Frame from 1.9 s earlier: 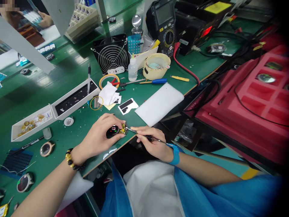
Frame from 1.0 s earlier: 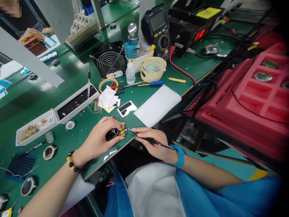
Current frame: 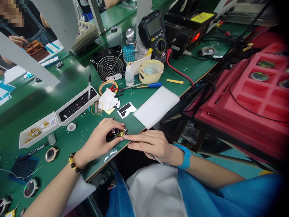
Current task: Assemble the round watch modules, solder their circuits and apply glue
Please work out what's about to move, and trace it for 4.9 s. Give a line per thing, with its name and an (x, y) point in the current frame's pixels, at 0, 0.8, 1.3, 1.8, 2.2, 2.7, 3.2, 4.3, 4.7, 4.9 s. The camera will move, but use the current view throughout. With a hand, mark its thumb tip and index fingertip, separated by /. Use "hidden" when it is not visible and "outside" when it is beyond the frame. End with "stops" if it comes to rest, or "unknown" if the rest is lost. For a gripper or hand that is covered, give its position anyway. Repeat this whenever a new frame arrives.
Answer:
black tweezers: (154, 157) (154, 134) (154, 132) (153, 133) (153, 132) (154, 130) (152, 130) (153, 128) (150, 128) (149, 131)
left hand: (124, 138)/(125, 130) (123, 137)/(131, 129) (123, 137)/(127, 130) (124, 137)/(125, 128) (123, 137)/(128, 127) (123, 137)/(127, 129) (123, 137)/(126, 128) (121, 134)/(121, 124) stops
right hand: (138, 144)/(129, 147) (137, 135)/(137, 131) (136, 134)/(136, 129) (134, 134)/(134, 130) (133, 135)/(134, 131) (135, 133)/(137, 129) (133, 133)/(134, 129) (134, 131)/(136, 128) (130, 131)/(133, 128) (130, 132)/(131, 130)

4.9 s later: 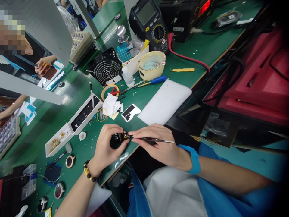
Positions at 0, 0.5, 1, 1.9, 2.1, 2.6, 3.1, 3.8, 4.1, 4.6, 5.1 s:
round black watch module with exposed circuit: (119, 139) (119, 139) (121, 138) (119, 138) (118, 138) (76, 131) (77, 126) (84, 130) stops
black tweezers: (151, 140) (161, 153) (159, 151) (139, 122) (132, 126) (134, 134) hidden hidden hidden hidden hidden
left hand: (127, 139)/(123, 132) (127, 140)/(124, 132) (127, 142)/(126, 128) (125, 142)/(123, 129) (122, 141)/(118, 128) (84, 133)/(65, 120) (82, 130)/(62, 118) (87, 132)/(71, 119) (88, 131)/(67, 119) (87, 131)/(68, 118) (89, 130)/(71, 117)
right hand: (134, 139)/(134, 137) (141, 144)/(136, 146) (142, 142)/(135, 144) (138, 126)/(135, 112) (135, 130)/(129, 116) (74, 127)/(74, 123) (76, 130)/(78, 122) (79, 131)/(81, 126) (77, 132)/(80, 128) (79, 129)/(83, 128) (79, 132)/(84, 128)

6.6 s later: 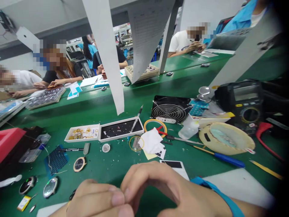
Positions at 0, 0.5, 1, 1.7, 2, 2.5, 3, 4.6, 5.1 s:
round black watch module with exposed circuit: hidden (134, 213) (127, 183) (127, 154) (126, 156) (127, 157) (127, 158) (125, 146) (124, 144)
right hand: outside/(122, 210) outside/(123, 201) (139, 174)/(121, 168) (123, 155)/(122, 150) (128, 151)/(122, 146) (122, 154)/(122, 151) (128, 150)/(124, 143) (140, 127)/(122, 143) (136, 128)/(123, 139)

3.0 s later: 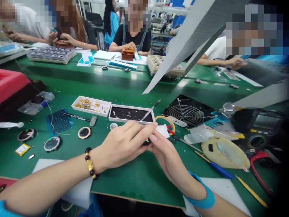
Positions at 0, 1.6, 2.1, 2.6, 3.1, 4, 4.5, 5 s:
round black watch module with exposed circuit: (147, 141) (145, 130) (144, 128) (144, 126) (144, 126) (144, 125) (146, 127) (147, 127)
left hand: (151, 144)/(157, 125) (137, 136)/(153, 121) (144, 133)/(154, 121) (142, 133)/(151, 122) (143, 132)/(151, 121) (145, 133)/(146, 117) (145, 134)/(148, 120) (145, 134)/(148, 121)
right hand: (148, 134)/(140, 127) (170, 117)/(145, 126) (158, 117)/(142, 123) (156, 121)/(150, 123) (154, 124)/(153, 124) (158, 124)/(151, 122) (158, 127)/(156, 127) (162, 128)/(157, 125)

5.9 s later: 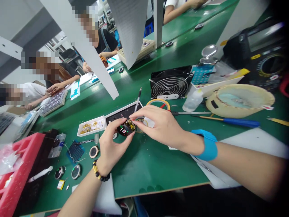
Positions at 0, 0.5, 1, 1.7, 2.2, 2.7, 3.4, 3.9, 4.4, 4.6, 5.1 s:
round black watch module with exposed circuit: (126, 127) (126, 130) (126, 127) (125, 128) (127, 129) (126, 130) (128, 133) (131, 134) stops
left hand: (131, 133)/(125, 120) (129, 134)/(127, 121) (129, 132)/(125, 120) (130, 132)/(125, 121) (129, 133)/(126, 122) (128, 134)/(127, 121) (126, 136)/(129, 126) (127, 138)/(131, 130) (129, 139)/(131, 130) stops
right hand: (135, 121)/(131, 119) (127, 134)/(125, 119) (127, 131)/(125, 120) (127, 126)/(129, 117) (126, 124)/(128, 119) (126, 124)/(127, 119) (129, 135)/(128, 134) (132, 136)/(131, 135) stops

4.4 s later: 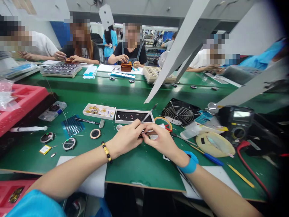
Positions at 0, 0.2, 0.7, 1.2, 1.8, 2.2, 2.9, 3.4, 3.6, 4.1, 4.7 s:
left hand: (139, 136)/(144, 130) (139, 136)/(144, 130) (139, 137)/(144, 131) (139, 135)/(147, 127) (141, 136)/(148, 127) (140, 137)/(148, 128) (137, 133)/(145, 130) (139, 132)/(145, 131) (138, 132)/(145, 129) (135, 131)/(145, 120) (136, 130)/(147, 118)

